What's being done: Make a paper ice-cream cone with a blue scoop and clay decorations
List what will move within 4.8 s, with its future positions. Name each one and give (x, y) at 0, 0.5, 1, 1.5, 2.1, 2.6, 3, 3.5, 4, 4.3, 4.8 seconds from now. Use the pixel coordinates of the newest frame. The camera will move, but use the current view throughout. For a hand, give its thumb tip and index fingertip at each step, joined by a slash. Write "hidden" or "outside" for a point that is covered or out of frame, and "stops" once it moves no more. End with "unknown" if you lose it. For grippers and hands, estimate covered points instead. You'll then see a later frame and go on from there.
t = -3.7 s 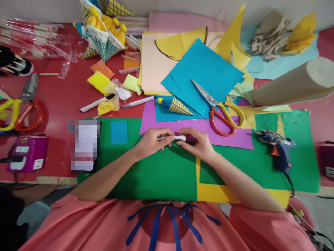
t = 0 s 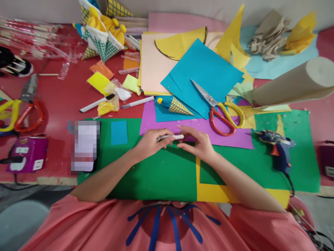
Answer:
right hand: (177, 145)/(174, 132) (178, 145)/(175, 134) (179, 142)/(176, 135) (178, 143)/(175, 134) (180, 142)/(177, 136) (177, 146)/(175, 133) (179, 141)/(176, 138) (179, 142)/(175, 138) (180, 142)/(176, 139) (178, 145)/(175, 135) (178, 143)/(174, 139)

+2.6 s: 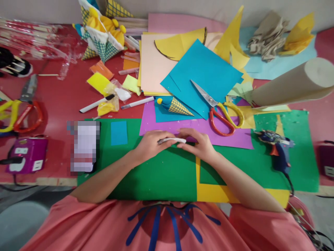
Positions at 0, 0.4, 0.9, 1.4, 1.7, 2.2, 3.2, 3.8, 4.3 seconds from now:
white clay strip: (173, 139) (172, 138) (172, 138) (174, 139) (175, 139) (176, 140) (167, 135) (158, 132) (159, 135)
paper cone with blue scoop: (175, 105) (175, 105) (175, 105) (175, 105) (175, 105) (175, 105) (175, 105) (177, 103) (186, 120)
left hand: (177, 141)/(175, 139) (177, 140)/(176, 138) (177, 141)/(176, 138) (177, 142)/(176, 137) (177, 141)/(177, 138) (176, 141)/(175, 139) (163, 118)/(176, 119) (162, 120)/(167, 122) (163, 122)/(168, 127)
right hand: (177, 146)/(175, 134) (179, 141)/(176, 138) (179, 142)/(175, 138) (180, 143)/(176, 139) (178, 145)/(175, 135) (178, 143)/(174, 139) (188, 124)/(188, 113) (179, 112)/(178, 103) (191, 130)/(184, 120)

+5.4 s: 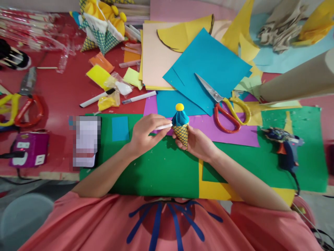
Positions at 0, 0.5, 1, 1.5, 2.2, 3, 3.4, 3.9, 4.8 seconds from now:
white clay strip: (163, 127) (166, 130) (166, 130) (166, 125) (179, 125) (180, 126) (182, 127) (183, 128) (183, 130)
paper cone with blue scoop: (181, 128) (182, 128) (184, 126) (185, 126) (187, 124) (184, 126) (185, 126) (188, 128) (188, 131)
left hand: (170, 128)/(170, 125) (171, 130)/(174, 128) (172, 132)/(175, 128) (173, 127)/(171, 123) (183, 126)/(182, 124) (183, 129)/(185, 123) (183, 127)/(183, 125) (186, 132)/(188, 126) (186, 133)/(188, 126)
right hand: (185, 123)/(176, 131) (186, 121)/(175, 132) (187, 122)/(176, 132) (187, 119)/(177, 126) (190, 117)/(180, 126) (188, 122)/(180, 128) (189, 122)/(180, 126) (189, 126)/(182, 130) (191, 126)/(180, 135)

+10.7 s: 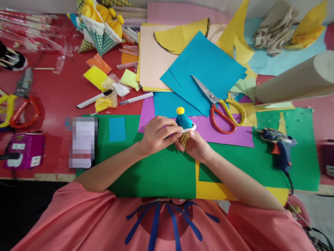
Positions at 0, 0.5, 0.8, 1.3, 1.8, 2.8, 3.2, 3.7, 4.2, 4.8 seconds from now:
right hand: (189, 129)/(177, 135) (191, 127)/(178, 137) (190, 127)/(178, 125) (186, 126)/(179, 128) (187, 126)/(178, 133) (190, 126)/(177, 136) (189, 128)/(178, 138) (189, 125)/(176, 133) (186, 127)/(177, 128) (186, 126)/(178, 132)

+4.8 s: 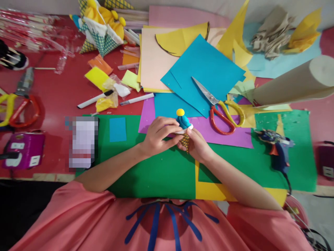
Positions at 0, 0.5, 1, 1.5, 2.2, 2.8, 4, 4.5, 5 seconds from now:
white clay strip: (184, 131) (186, 130) (186, 130) (186, 131) (182, 134) (183, 133) (181, 129) (180, 122) (179, 124)
paper cone with blue scoop: (184, 132) (185, 132) (185, 131) (186, 132) (182, 135) (183, 132) (180, 128) (180, 123) (178, 124)
left hand: (183, 134)/(181, 131) (182, 135)/(180, 131) (181, 135)/(181, 130) (181, 135)/(181, 130) (181, 139)/(181, 131) (177, 138)/(177, 121) (176, 129)/(175, 105) (173, 123)/(176, 106) (175, 127)/(173, 99)
right hand: (186, 127)/(178, 133) (187, 129)/(177, 134) (192, 126)/(179, 135) (193, 125)/(180, 137) (187, 130)/(175, 137) (189, 129)/(175, 132) (176, 136)/(177, 118) (182, 131)/(180, 115) (182, 130)/(181, 123)

